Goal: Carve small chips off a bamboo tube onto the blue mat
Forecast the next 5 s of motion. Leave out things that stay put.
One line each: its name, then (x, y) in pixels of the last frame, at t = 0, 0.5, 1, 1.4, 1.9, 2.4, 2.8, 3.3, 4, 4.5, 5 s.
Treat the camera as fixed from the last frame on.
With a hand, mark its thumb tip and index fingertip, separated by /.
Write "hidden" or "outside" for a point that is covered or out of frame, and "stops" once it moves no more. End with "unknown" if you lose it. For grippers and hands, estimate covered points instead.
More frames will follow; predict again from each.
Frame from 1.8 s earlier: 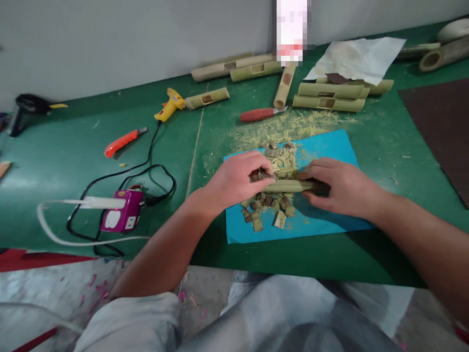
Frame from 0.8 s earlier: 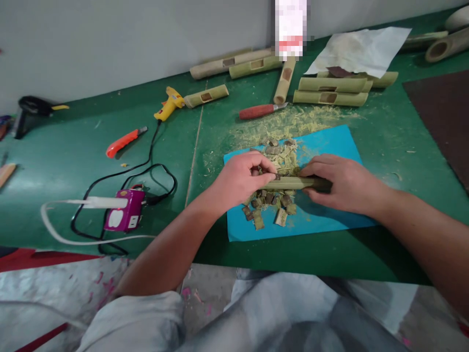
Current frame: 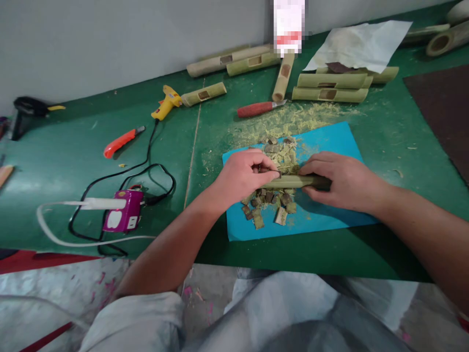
small brown sandpaper piece: (276, 174) (274, 174) (266, 176) (264, 179) (263, 179) (262, 178) (261, 178) (270, 166) (267, 157) (271, 166) (271, 174)
left hand: (276, 174)/(276, 175) (273, 175)/(274, 176) (277, 174)/(276, 180) (270, 175)/(269, 182) (274, 178)/(268, 184) (274, 178)/(269, 185) (273, 172)/(274, 175) (271, 163)/(270, 161) (271, 160)/(267, 156) (268, 163)/(272, 163) (271, 174)/(275, 174)

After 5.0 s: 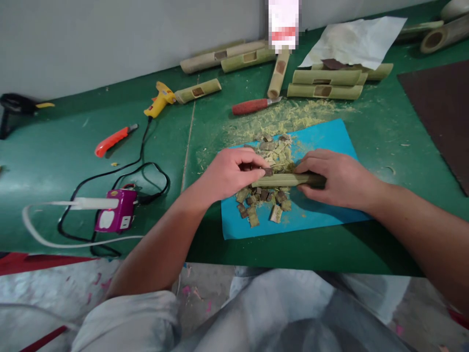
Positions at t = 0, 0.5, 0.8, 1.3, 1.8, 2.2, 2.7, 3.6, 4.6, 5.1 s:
small brown sandpaper piece: (266, 172) (268, 171) (268, 171) (265, 171) (261, 181) (259, 173) (262, 168) (267, 159) (264, 155) (265, 153)
left hand: (266, 172)/(270, 171) (268, 173)/(267, 175) (271, 174)/(267, 175) (268, 174)/(266, 173) (271, 182)/(269, 181) (269, 176)/(273, 175) (304, 93)/(310, 84) (269, 162)/(271, 155) (266, 153)/(267, 150) (272, 159)/(271, 149)

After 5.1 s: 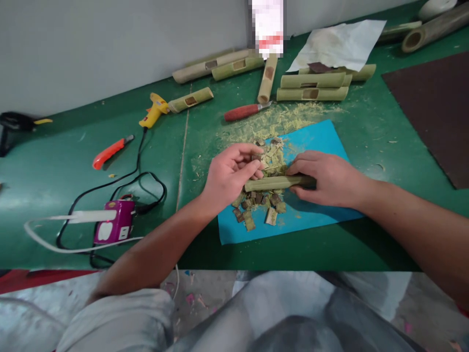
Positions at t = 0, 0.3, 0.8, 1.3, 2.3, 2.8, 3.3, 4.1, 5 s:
small brown sandpaper piece: (256, 157) (261, 162) (269, 171) (279, 178) (281, 168) (281, 166) (284, 168) (283, 170) (260, 181)
left hand: (263, 163)/(262, 153) (267, 167)/(263, 159) (271, 173)/(272, 144) (275, 183)/(291, 147) (285, 173)/(280, 168) (277, 169)/(289, 159) (278, 171)/(290, 166) (281, 172)/(285, 168) (263, 183)/(265, 183)
right hand: (294, 187)/(288, 181) (292, 188)/(289, 182) (287, 182)/(285, 173) (286, 182)/(282, 180) (287, 171)/(289, 179) (283, 174)/(283, 173) (282, 174)/(290, 181) (279, 177)/(290, 184) (282, 192)/(287, 185)

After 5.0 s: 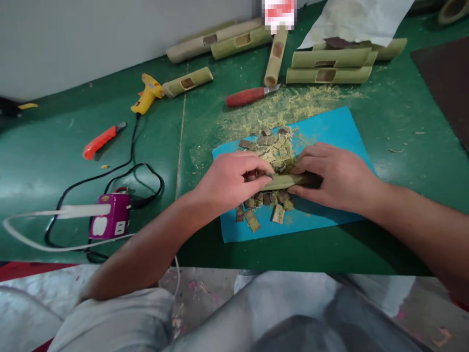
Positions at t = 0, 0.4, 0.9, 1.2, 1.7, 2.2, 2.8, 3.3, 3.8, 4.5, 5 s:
green bamboo tube: (284, 181) (284, 181) (282, 181) (281, 181) (285, 181) (283, 182) (285, 182) (285, 174) (296, 165) (291, 168) (290, 169)
small brown sandpaper piece: (267, 175) (266, 177) (270, 176) (266, 176) (275, 175) (265, 177) (271, 177) (258, 148) (270, 154) (273, 157) hidden
left hand: (270, 178)/(272, 177) (267, 178)/(269, 180) (270, 178)/(271, 181) (269, 177)/(269, 181) (273, 178)/(272, 183) (270, 178)/(270, 181) (272, 178)/(271, 183) (257, 151)/(255, 150) (272, 157)/(276, 153) (275, 156)/(277, 157) (283, 164)/(284, 166)
right hand: (290, 187)/(296, 180) (290, 187)/(296, 179) (290, 186)/(297, 180) (290, 187)/(298, 179) (290, 186)/(298, 180) (291, 187)/(297, 180) (291, 187)/(298, 180) (298, 180)/(298, 172) (307, 175)/(304, 170) (298, 183)/(300, 178) (298, 184)/(299, 180)

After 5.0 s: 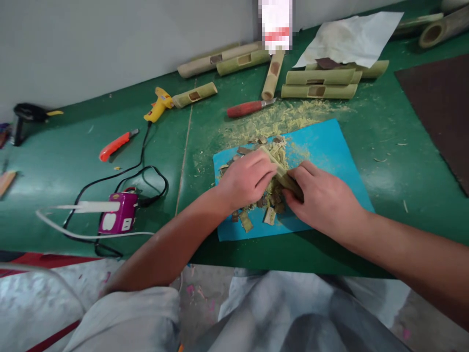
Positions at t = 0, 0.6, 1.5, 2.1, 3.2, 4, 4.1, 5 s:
left hand: (274, 170)/(276, 171) (273, 168)/(271, 174) (272, 168)/(269, 175) (268, 163)/(267, 170) (272, 166)/(268, 174) (268, 172)/(268, 176) (271, 175)/(270, 179) (265, 167)/(262, 176)

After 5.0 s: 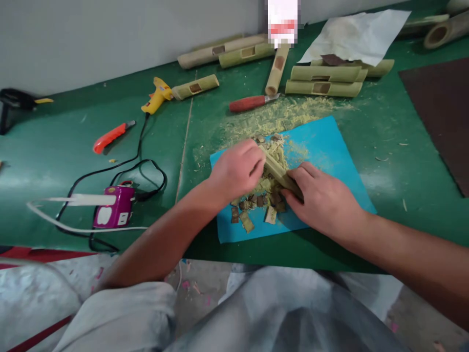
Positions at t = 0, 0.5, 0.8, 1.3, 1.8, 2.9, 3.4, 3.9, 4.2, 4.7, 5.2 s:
left hand: (268, 164)/(265, 173) (269, 167)/(265, 176) (272, 169)/(270, 176) (275, 173)/(270, 180) (275, 173)/(269, 180) (265, 166)/(261, 176) (263, 165)/(261, 175) (261, 163)/(259, 172) stops

